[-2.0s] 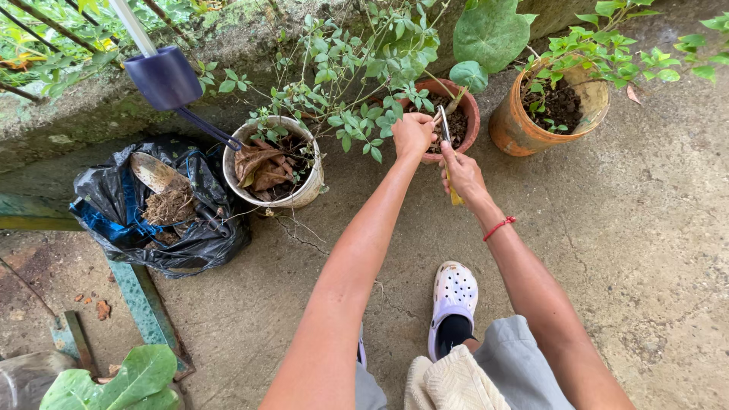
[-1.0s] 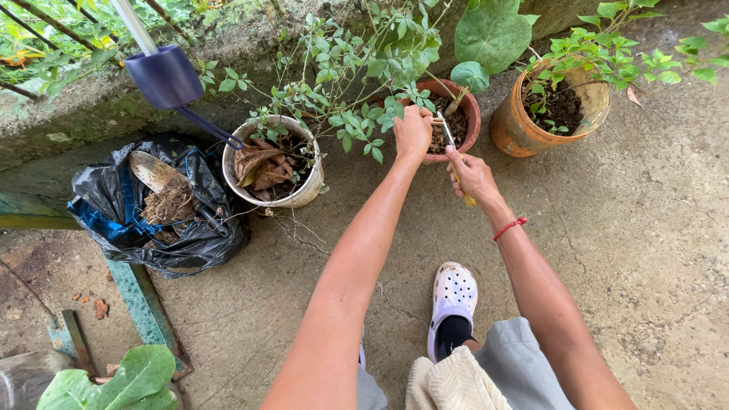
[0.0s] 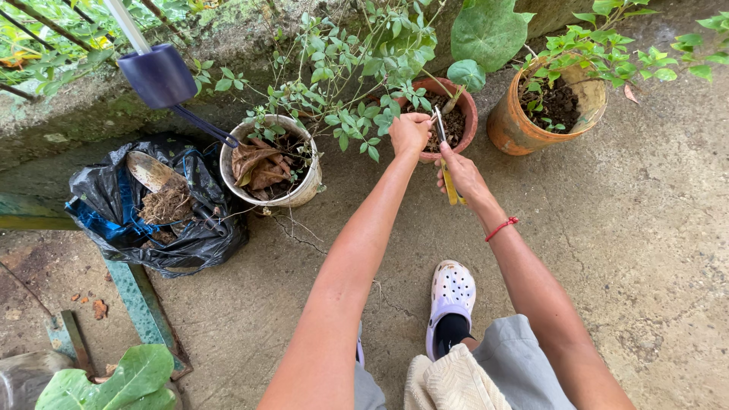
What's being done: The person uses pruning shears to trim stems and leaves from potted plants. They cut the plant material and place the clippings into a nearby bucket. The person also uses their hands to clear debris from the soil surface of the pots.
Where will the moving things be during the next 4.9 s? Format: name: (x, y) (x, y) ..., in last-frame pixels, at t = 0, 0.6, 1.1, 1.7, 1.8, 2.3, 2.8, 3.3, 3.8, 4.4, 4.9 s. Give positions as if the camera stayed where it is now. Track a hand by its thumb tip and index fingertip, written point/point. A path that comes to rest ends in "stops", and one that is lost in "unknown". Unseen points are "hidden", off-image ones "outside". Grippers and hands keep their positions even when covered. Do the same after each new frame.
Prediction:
yellow-handled pruning shears: (445, 155) (451, 160) (450, 155) (448, 157) (449, 156) (445, 156) (443, 158) (446, 154) (445, 159) (463, 157) (451, 138)
left hand: (428, 121)/(428, 119) (427, 122)/(428, 120) (429, 121)/(429, 120) (427, 123)/(431, 123) (426, 125)/(429, 124) (430, 121)/(430, 123) (430, 120)/(427, 123) (434, 119)/(430, 120) (430, 120)/(426, 118) (424, 158)/(430, 157) (383, 144)/(382, 138)
right hand: (445, 144)/(438, 169) (453, 150)/(442, 172) (447, 146)/(445, 170) (445, 148)/(441, 171) (445, 149)/(445, 174) (441, 148)/(440, 172) (442, 149)/(436, 172) (445, 145)/(439, 167) (443, 152)/(438, 172) (449, 160)/(467, 176) (440, 151)/(472, 136)

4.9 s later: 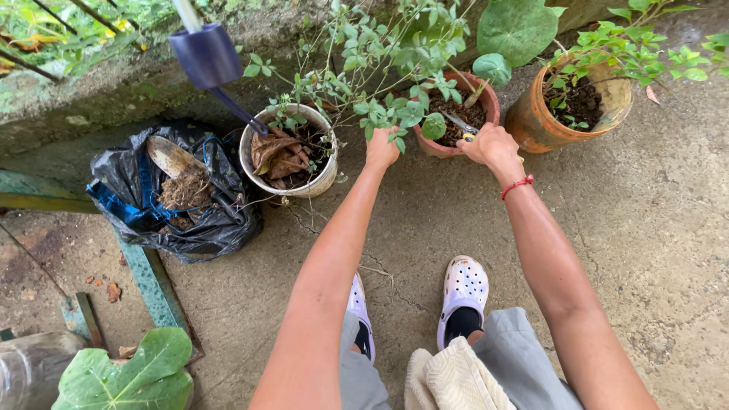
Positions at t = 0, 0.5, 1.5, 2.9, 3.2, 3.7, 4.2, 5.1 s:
yellow-handled pruning shears: (470, 133) (449, 152) (296, 181) (299, 156) (303, 160) (296, 155) (302, 132) (309, 154)
white bucket with soil and dry leaves: (288, 150) (288, 150) (279, 160) (268, 160) (272, 158) (265, 158) (273, 156) (275, 157)
left hand: (399, 137)/(398, 130) (395, 141)/(396, 135) (245, 139)/(242, 149) (231, 155)/(234, 155) (232, 158)/(234, 158) (212, 153)/(213, 154) (318, 190)/(301, 196) (256, 174)/(248, 167)
right hand: (459, 145)/(491, 132) (445, 145)/(438, 160) (286, 182)/(302, 192) (293, 169)/(296, 158) (296, 168)/(299, 158) (293, 160)/(297, 151) (304, 143)/(302, 124) (307, 160)/(308, 151)

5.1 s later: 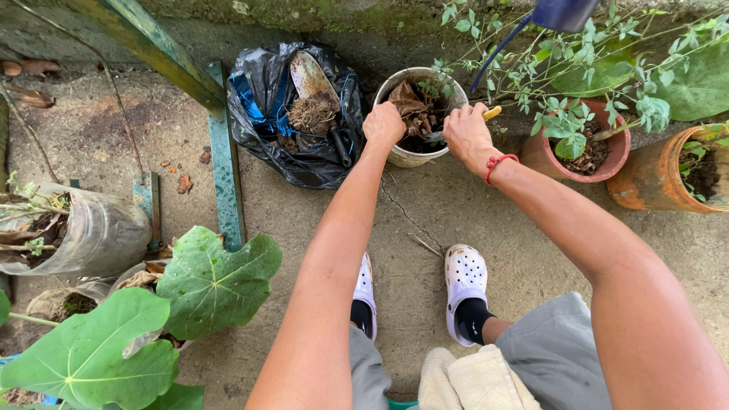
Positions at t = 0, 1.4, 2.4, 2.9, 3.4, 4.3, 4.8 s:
yellow-handled pruning shears: (461, 125) (438, 115) (442, 120) (445, 127) (437, 125) (431, 121) (424, 111)
forked dry twig: hidden (362, 60) (385, 62) (386, 52) (409, 46) (402, 40) (381, 22)
left hand: (396, 124)/(389, 115) (369, 77)/(366, 86) (372, 77)/(372, 75) (392, 71)/(387, 73) (415, 66)/(410, 62) (409, 60)/(406, 61) (385, 40)/(380, 47)
right hand: (457, 131)/(460, 122) (432, 121)/(428, 129) (433, 126)/(438, 136) (439, 138)/(448, 146) (433, 126)/(429, 138) (423, 119)/(423, 130) (422, 103)/(411, 121)

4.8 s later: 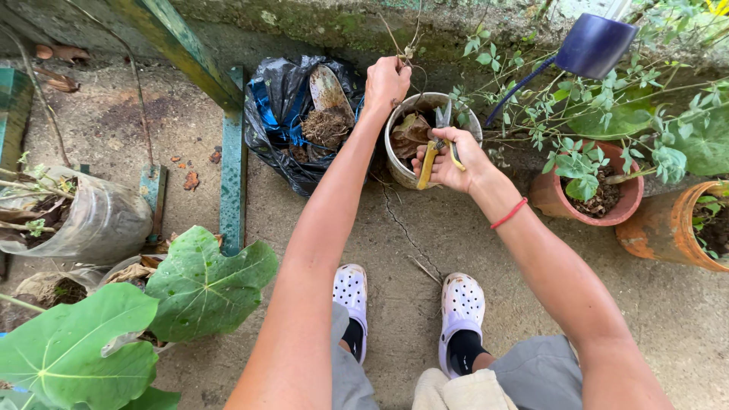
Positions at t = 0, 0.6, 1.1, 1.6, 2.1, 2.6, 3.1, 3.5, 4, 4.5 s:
yellow-handled pruning shears: (439, 139) (432, 136) (442, 150) (464, 201) (511, 229) (532, 194) (522, 194) (524, 199) (518, 190) (493, 216)
left hand: (407, 66)/(401, 72) (392, 7)/(386, 15) (403, 32)/(407, 33) (444, 126)/(430, 122) (471, 150)/(473, 138) (462, 137)/(470, 134) (463, 135)/(468, 132) (466, 136)/(468, 137) (470, 134)/(467, 139) (462, 128)/(459, 124)
right hand: (437, 131)/(425, 147) (429, 132)/(414, 149) (437, 150)/(425, 163) (458, 213)/(457, 218) (503, 237)/(511, 249) (521, 204)/(523, 214) (514, 205)/(518, 211) (515, 209)/(520, 218) (509, 199)/(512, 207) (494, 219)/(484, 233)

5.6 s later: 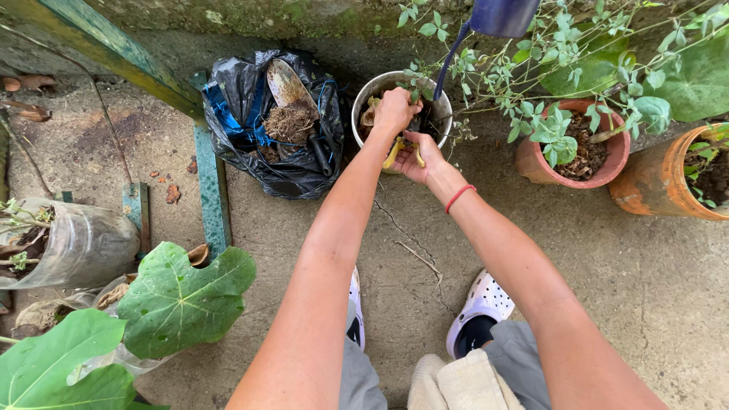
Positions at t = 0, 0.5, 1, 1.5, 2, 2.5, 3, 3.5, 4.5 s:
yellow-handled pruning shears: (408, 139) (404, 141) (412, 159) (419, 156) (425, 150) (427, 147) (406, 136) (399, 129) (414, 131)
thin dry twigs: hidden hidden hidden hidden hidden hidden (399, 98) (352, 55) (421, 49)
left hand: (418, 108)/(418, 105) (418, 110)/(418, 106) (421, 104)/(421, 100) (433, 112)/(432, 107) (431, 113)/(430, 108) (433, 101)/(429, 96) (401, 107)/(402, 104) (356, 73)/(354, 76) (415, 72)/(416, 67)
right hand: (406, 133)/(395, 140) (402, 132)/(396, 141) (408, 154)/(395, 166) (419, 148)/(405, 161) (420, 144)/(412, 160) (427, 140)/(415, 160) (406, 125)/(386, 150) (392, 133)/(384, 153) (410, 129)/(397, 152)

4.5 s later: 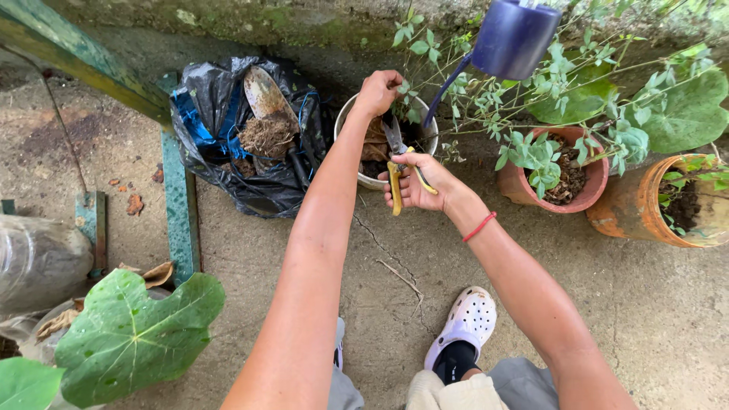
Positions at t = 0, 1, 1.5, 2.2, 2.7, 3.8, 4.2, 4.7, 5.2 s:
yellow-handled pruning shears: (401, 157) (383, 139) (387, 146) (380, 128) (380, 86) outside (348, 59) (377, 112) (387, 116)
thin dry twigs: (407, 68) (368, 75) (344, 51) hidden hidden hidden hidden hidden hidden
left hand: (400, 91)/(401, 86) (369, 96)/(367, 93) (346, 71)/(345, 70) outside/(348, 4) outside outside outside outside outside
right hand: (396, 156)/(382, 177) (377, 135)/(372, 150) (377, 148)/(380, 167) (372, 138)/(371, 156) (374, 89)/(358, 108) outside (331, 71)/(337, 85) (366, 121)/(367, 135) (374, 124)/(372, 136)

